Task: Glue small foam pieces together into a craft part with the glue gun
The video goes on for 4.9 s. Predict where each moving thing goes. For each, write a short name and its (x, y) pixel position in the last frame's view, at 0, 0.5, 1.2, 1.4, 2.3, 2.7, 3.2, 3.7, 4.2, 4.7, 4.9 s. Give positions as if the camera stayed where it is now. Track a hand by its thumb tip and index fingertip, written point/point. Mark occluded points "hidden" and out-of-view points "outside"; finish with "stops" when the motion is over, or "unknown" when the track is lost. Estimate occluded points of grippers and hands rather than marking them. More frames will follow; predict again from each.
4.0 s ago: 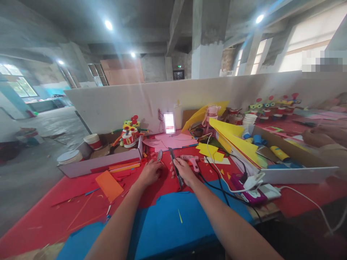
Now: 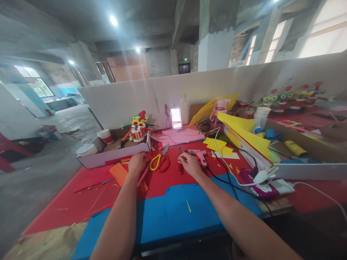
yellow foam strip: (151, 158) (168, 156) (174, 155) (173, 155) (176, 154) (182, 150) (187, 154) (185, 163) (183, 156) (186, 159) (186, 162)
pink foam strip: hidden hidden hidden hidden hidden (179, 161) (179, 165) (181, 168) (186, 173) (164, 166) (167, 167)
left hand: (147, 158)/(147, 160) (158, 147)/(156, 149) (170, 152)/(170, 155) (171, 152)/(171, 156) (174, 157)/(171, 158) (168, 154)/(167, 156) (170, 155)/(167, 158) (174, 158)/(172, 159) (176, 159)/(177, 159) (169, 151)/(166, 154) (173, 153)/(171, 156)
right hand: (179, 159)/(179, 161) (176, 157)/(175, 160) (174, 158)/(175, 165) (173, 158)/(174, 163) (174, 159)/(177, 161) (179, 152)/(180, 157) (181, 152)/(177, 153) (175, 158)/(176, 161) (176, 159)/(176, 164) (182, 149)/(178, 152) (181, 152)/(178, 157)

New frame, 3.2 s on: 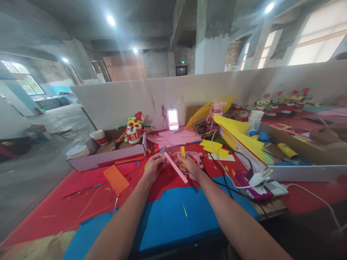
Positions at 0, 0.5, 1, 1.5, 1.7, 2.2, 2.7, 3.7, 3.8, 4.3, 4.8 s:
yellow foam strip: (183, 156) (182, 165) (180, 159) (183, 162) (183, 164) (186, 162) (187, 166) (174, 162) (174, 162) (176, 162) (183, 179)
pink foam strip: (176, 168) (177, 171) (182, 176) (160, 169) (163, 170) hidden hidden (163, 178) (164, 179) (163, 177) (160, 173)
left hand: (166, 157)/(163, 160) (170, 160)/(168, 162) (172, 161)/(173, 161) (165, 153)/(163, 156) (170, 156)/(167, 158) (175, 167)/(173, 172) (173, 162)/(170, 167) (176, 161)/(173, 165) (176, 161)/(173, 165) (174, 159)/(171, 163) (170, 156)/(167, 162)
right hand: (177, 154)/(173, 155) (171, 160)/(172, 163) (172, 161)/(172, 167) (179, 151)/(175, 155) (177, 154)/(175, 159) (181, 150)/(180, 153) (179, 152)/(179, 157) (173, 158)/(175, 161) (173, 159)/(175, 162) (173, 159)/(176, 162) (188, 155)/(192, 156)

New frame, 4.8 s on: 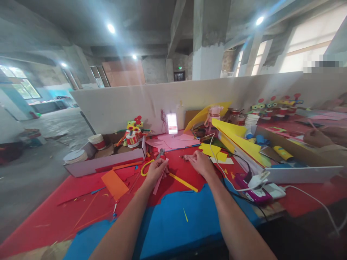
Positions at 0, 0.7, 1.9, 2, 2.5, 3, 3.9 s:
pink glue gun: (191, 157) (185, 155) (181, 157) stops
right hand: (188, 159)/(191, 160) (185, 161)/(187, 161) (181, 162)/(183, 166) (181, 162)/(183, 166) (180, 163)/(183, 165) (180, 163)/(185, 166) (180, 163)/(182, 163)

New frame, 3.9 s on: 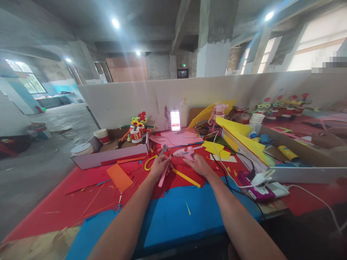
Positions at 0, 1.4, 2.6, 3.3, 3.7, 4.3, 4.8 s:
yellow foam strip: (186, 177) (186, 177) (186, 177) (177, 173) (184, 167) (186, 164) (180, 156)
pink glue gun: (185, 152) (185, 153) (194, 152) (199, 157) stops
right hand: (184, 159)/(185, 159) (184, 159)/(184, 157) (192, 157)/(194, 161) (175, 173)/(178, 170) (180, 159)/(180, 160) (178, 154)/(176, 156) (179, 155)/(181, 159)

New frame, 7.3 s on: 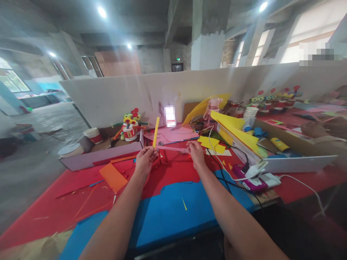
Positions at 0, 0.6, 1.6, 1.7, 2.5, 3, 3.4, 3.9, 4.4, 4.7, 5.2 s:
yellow foam strip: (156, 133) (166, 138) (159, 139) (158, 139) (163, 141) (162, 141) (161, 141) (164, 140) (174, 140) (177, 141) (178, 144)
pink foam strip: (173, 149) (184, 149) (178, 147) (177, 147) (183, 149) (182, 149) (180, 149) (176, 150) (158, 152) (157, 148) (156, 150)
left hand: (156, 147)/(154, 148) (170, 153)/(169, 155) (167, 152)/(165, 155) (167, 152)/(164, 155) (170, 155)/(168, 156) (170, 155)/(167, 158) (168, 154)/(166, 157) (169, 155)/(165, 157) (172, 157)/(170, 157) (170, 154)/(168, 157) (170, 155)/(168, 157)

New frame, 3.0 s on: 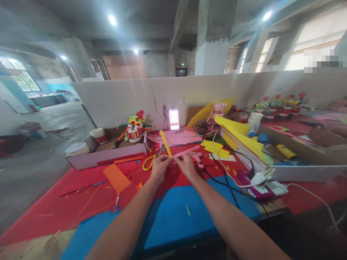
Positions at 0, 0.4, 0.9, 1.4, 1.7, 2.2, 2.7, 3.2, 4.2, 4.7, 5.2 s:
yellow foam strip: (166, 144) (165, 143) (168, 143) (179, 142) (181, 144) (182, 147) (183, 147) (188, 153) (187, 155) (187, 155) (162, 165)
pink foam strip: (186, 152) (184, 152) (180, 153) (162, 155) (161, 150) (160, 152) (166, 156) (166, 144) (167, 144) (167, 144) (170, 145)
left hand: (174, 158)/(171, 160) (172, 157)/(170, 159) (173, 158)/(169, 160) (176, 160)/(174, 160) (174, 157)/(171, 160) (174, 157)/(171, 160) (157, 149)/(154, 152) (175, 156)/(171, 159) (173, 157)/(171, 159) (174, 158)/(170, 159) (172, 161)/(172, 160)

